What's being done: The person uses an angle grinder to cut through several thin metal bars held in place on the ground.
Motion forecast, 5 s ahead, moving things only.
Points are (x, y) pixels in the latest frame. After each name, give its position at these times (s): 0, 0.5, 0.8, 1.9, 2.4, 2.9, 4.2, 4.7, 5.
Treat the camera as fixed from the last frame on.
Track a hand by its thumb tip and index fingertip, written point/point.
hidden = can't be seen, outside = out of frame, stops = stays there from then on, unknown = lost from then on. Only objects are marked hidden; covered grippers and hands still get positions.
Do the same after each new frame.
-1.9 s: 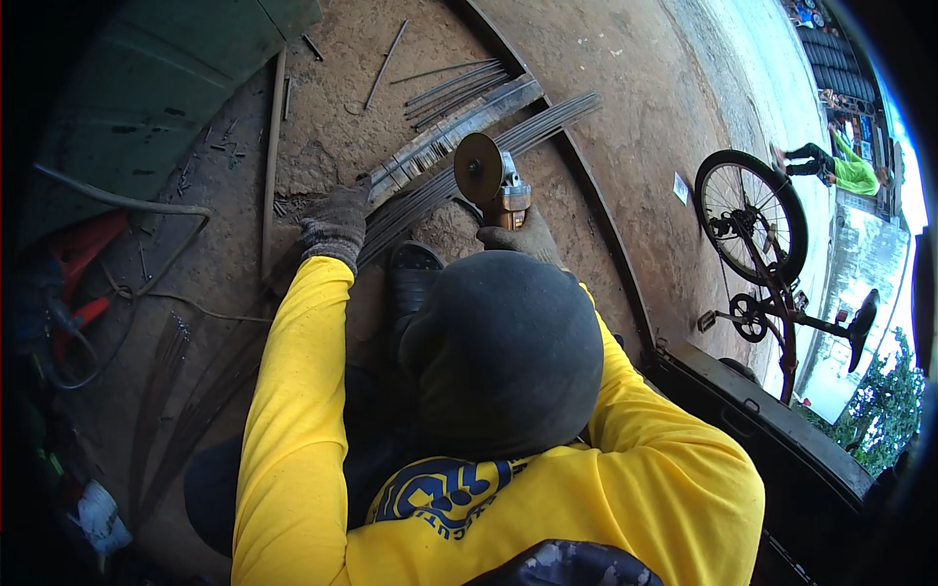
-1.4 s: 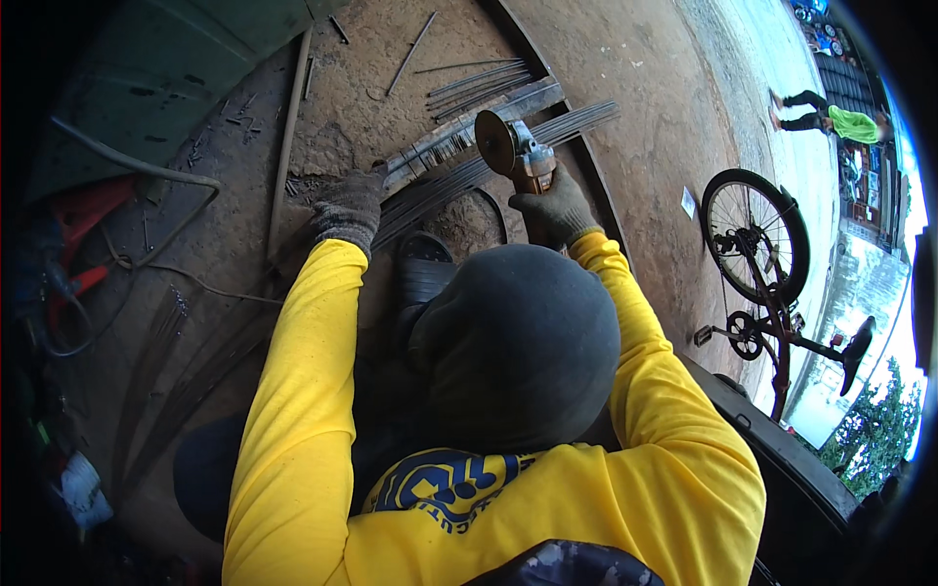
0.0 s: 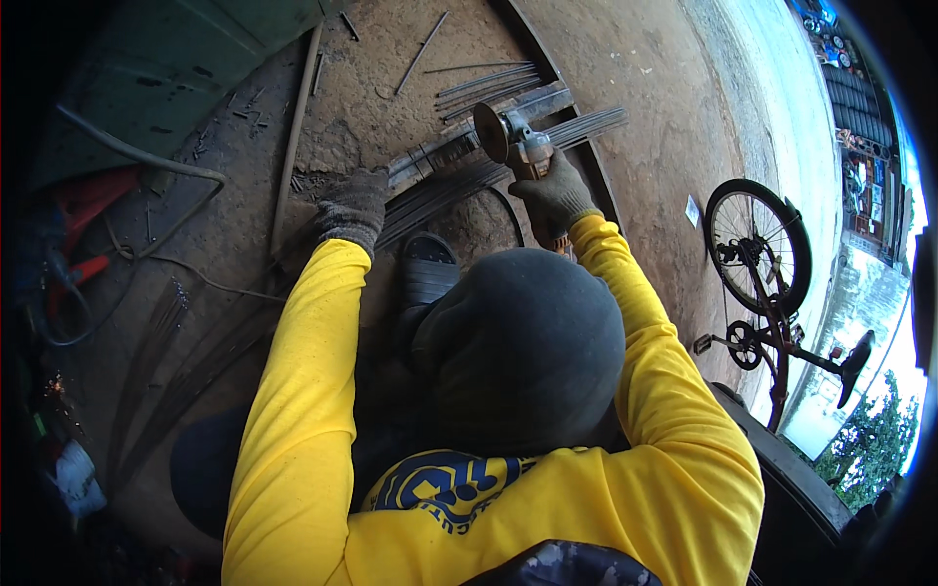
angle grinder: (525, 152) (520, 171) (514, 169) (509, 163) (509, 162) (532, 169) (511, 163) (510, 165) (518, 156)
small bunch of long thin metal bars: (396, 168) (384, 181) stops
left hand: (373, 184)/(375, 177) (363, 194)/(360, 189) (362, 195)/(359, 191) (366, 194)/(363, 193) (365, 197)/(362, 193) (361, 195)/(360, 190) (362, 193)/(361, 189) (360, 192)/(359, 190) (355, 197)/(355, 188)
right hand: (515, 187)/(541, 152) (511, 210)/(536, 177) (507, 206)/(531, 169) (504, 197)/(533, 157) (503, 201)/(536, 162) (516, 208)/(546, 177) (503, 202)/(538, 154) (504, 203)/(533, 163) (505, 194)/(534, 165)

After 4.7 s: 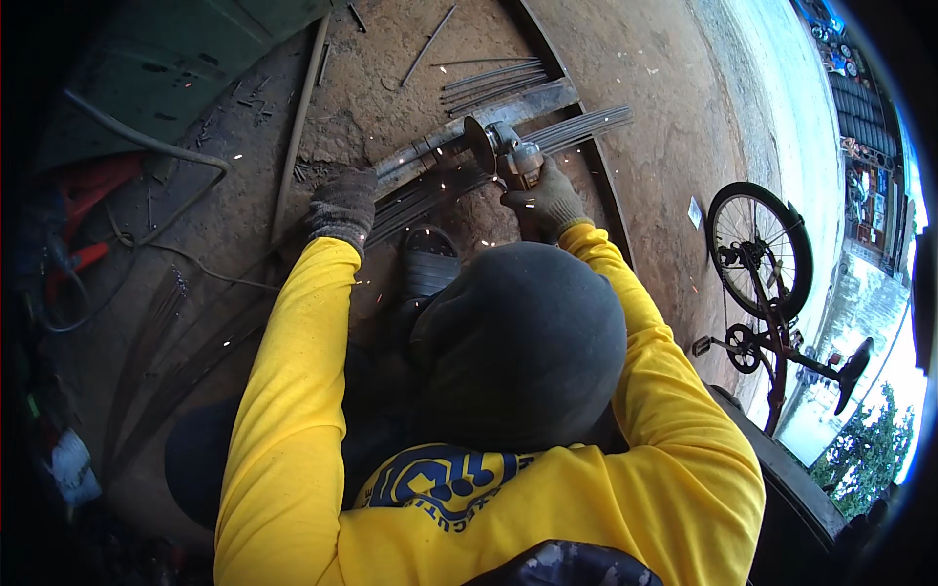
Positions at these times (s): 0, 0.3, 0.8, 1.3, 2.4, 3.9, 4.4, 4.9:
angle grinder: (514, 160) (522, 151) (558, 183) (549, 182) (539, 189) (535, 192) (536, 188) (533, 150)
small bunch of long thin metal bars: (385, 174) (383, 172) (392, 165) (344, 200) (413, 159) stops
left hand: (363, 183)/(362, 181) (358, 188)/(358, 179) (377, 177)/(378, 163) (317, 215)/(329, 189) (384, 171)/(389, 158) (389, 167)/(389, 160) stops
right hand: (507, 198)/(537, 159) (509, 188)/(538, 160) (529, 216)/(548, 198) (522, 216)/(543, 196) (514, 223)/(544, 206) (510, 226)/(538, 206) (515, 224)/(541, 200) (525, 187)/(550, 150)

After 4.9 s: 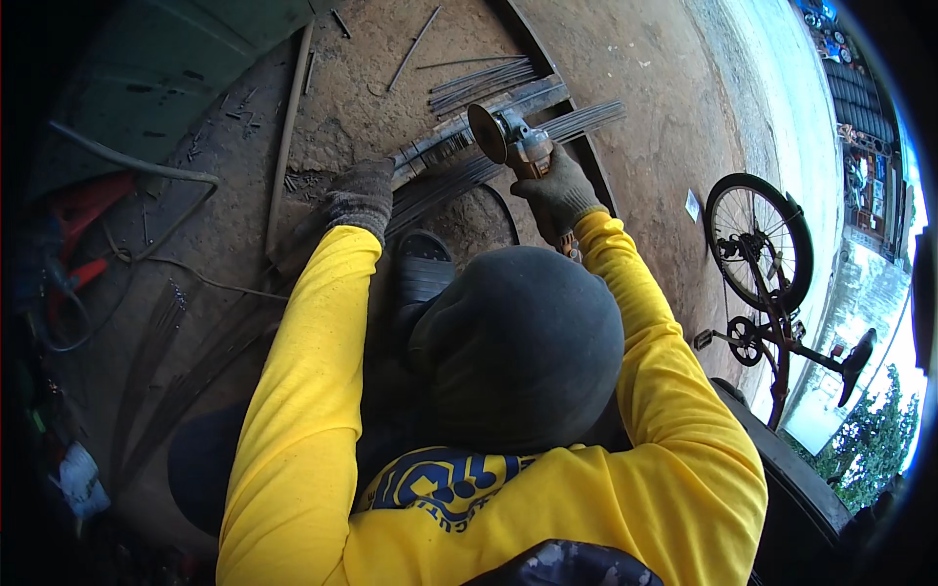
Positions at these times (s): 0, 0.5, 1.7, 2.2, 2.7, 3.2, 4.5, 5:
angle grinder: (523, 149) (518, 148) (529, 150) (510, 166) (504, 164) (503, 157) (503, 155) (512, 158)
small bunch of long thin metal bars: (400, 163) (401, 163) (398, 165) (385, 176) stops
left hand: (384, 171)/(381, 168) (382, 173)/(383, 169) (379, 175)/(378, 171) (366, 186)/(364, 185) stops
right hand: (517, 188)/(542, 149) (514, 186)/(538, 147) (515, 188)/(542, 156) (501, 205)/(526, 168) (497, 201)/(526, 155) (494, 198)/(528, 149) (493, 197)/(524, 149) (498, 196)/(530, 161)

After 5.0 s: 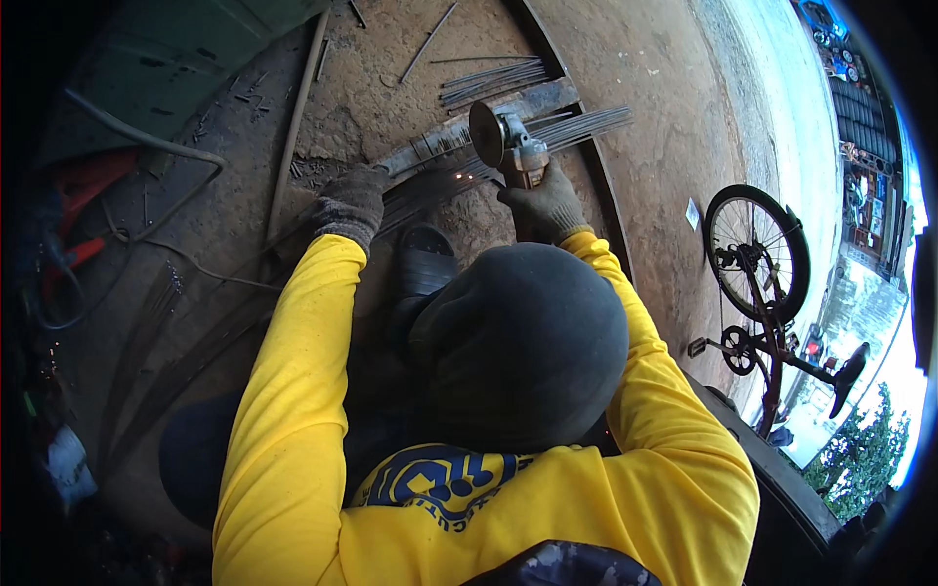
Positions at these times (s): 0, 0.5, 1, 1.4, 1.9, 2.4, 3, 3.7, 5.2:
angle grinder: (520, 157) (521, 165) (511, 155) (509, 154) (508, 150) (526, 160) (552, 181) (537, 186) (534, 188)
small bunch of long thin metal bars: (393, 168) (391, 169) (390, 169) (391, 168) (391, 168) (385, 170) (410, 149) (358, 183) (409, 154)
left hand: (372, 179)/(371, 177) (369, 175)/(369, 171) (370, 171)/(370, 168) (370, 171)/(370, 169) (372, 171)/(371, 169) (364, 178)/(363, 169) (388, 159)/(388, 140) (333, 196)/(337, 181) (388, 163)/(387, 157)
right hand: (505, 194)/(537, 161) (506, 201)/(535, 171) (500, 192)/(529, 153) (499, 193)/(530, 150) (497, 187)/(530, 145) (507, 196)/(535, 170) (523, 216)/(544, 199) (512, 219)/(540, 199) (509, 221)/(538, 202)

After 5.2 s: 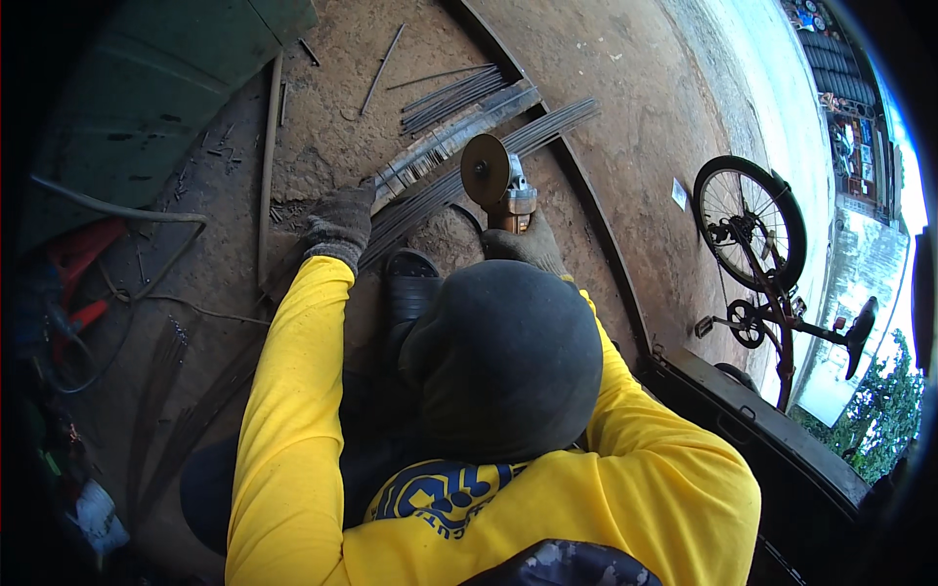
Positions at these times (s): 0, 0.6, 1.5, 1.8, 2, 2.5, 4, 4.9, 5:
angle grinder: (507, 198) (506, 197) (502, 195) (501, 177) (497, 159) (493, 157) (486, 171) stops
left hand: (362, 195)/(361, 189) (360, 195)/(362, 187) (363, 194)/(363, 188) (362, 194)/(361, 192) (363, 194)/(361, 193) (363, 196)/(361, 192) (350, 211)/(350, 208) stops
right hand: (486, 235)/(514, 211) (484, 237)/(512, 210) (483, 234)/(511, 207) (489, 215)/(515, 182) (491, 199)/(515, 158) (489, 195)/(512, 152) (482, 211)/(502, 170) (482, 206)/(507, 161) (483, 209)/(511, 161)

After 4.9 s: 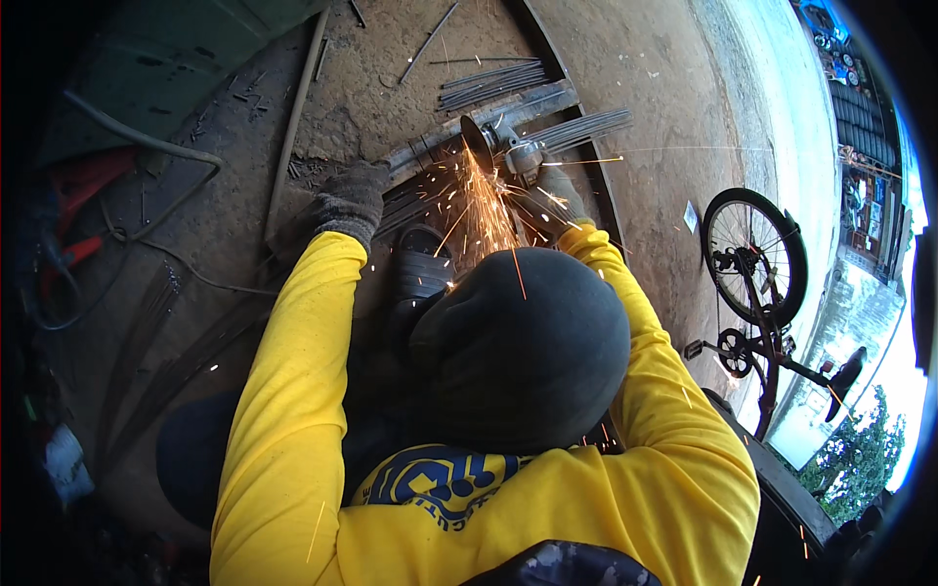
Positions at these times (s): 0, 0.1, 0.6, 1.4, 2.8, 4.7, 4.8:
angle grinder: (516, 158) (515, 162) (514, 154) (513, 159) (540, 161) (536, 178) (541, 182)
small bunch of long thin metal bars: (396, 166) (395, 166) (395, 165) (395, 167) (391, 167) (354, 188) (363, 181)
left hand: (375, 179)/(376, 172) (375, 178)/(374, 172) (376, 180)/(377, 173) (374, 179)/(375, 175) (372, 178)/(372, 172) (337, 200)/(337, 188) (345, 194)/(347, 185)
right hand: (506, 194)/(537, 155) (507, 198)/(541, 155) (503, 192)/(536, 151) (506, 198)/(537, 159) (522, 197)/(552, 166) (513, 212)/(541, 189) (516, 216)/(543, 195)

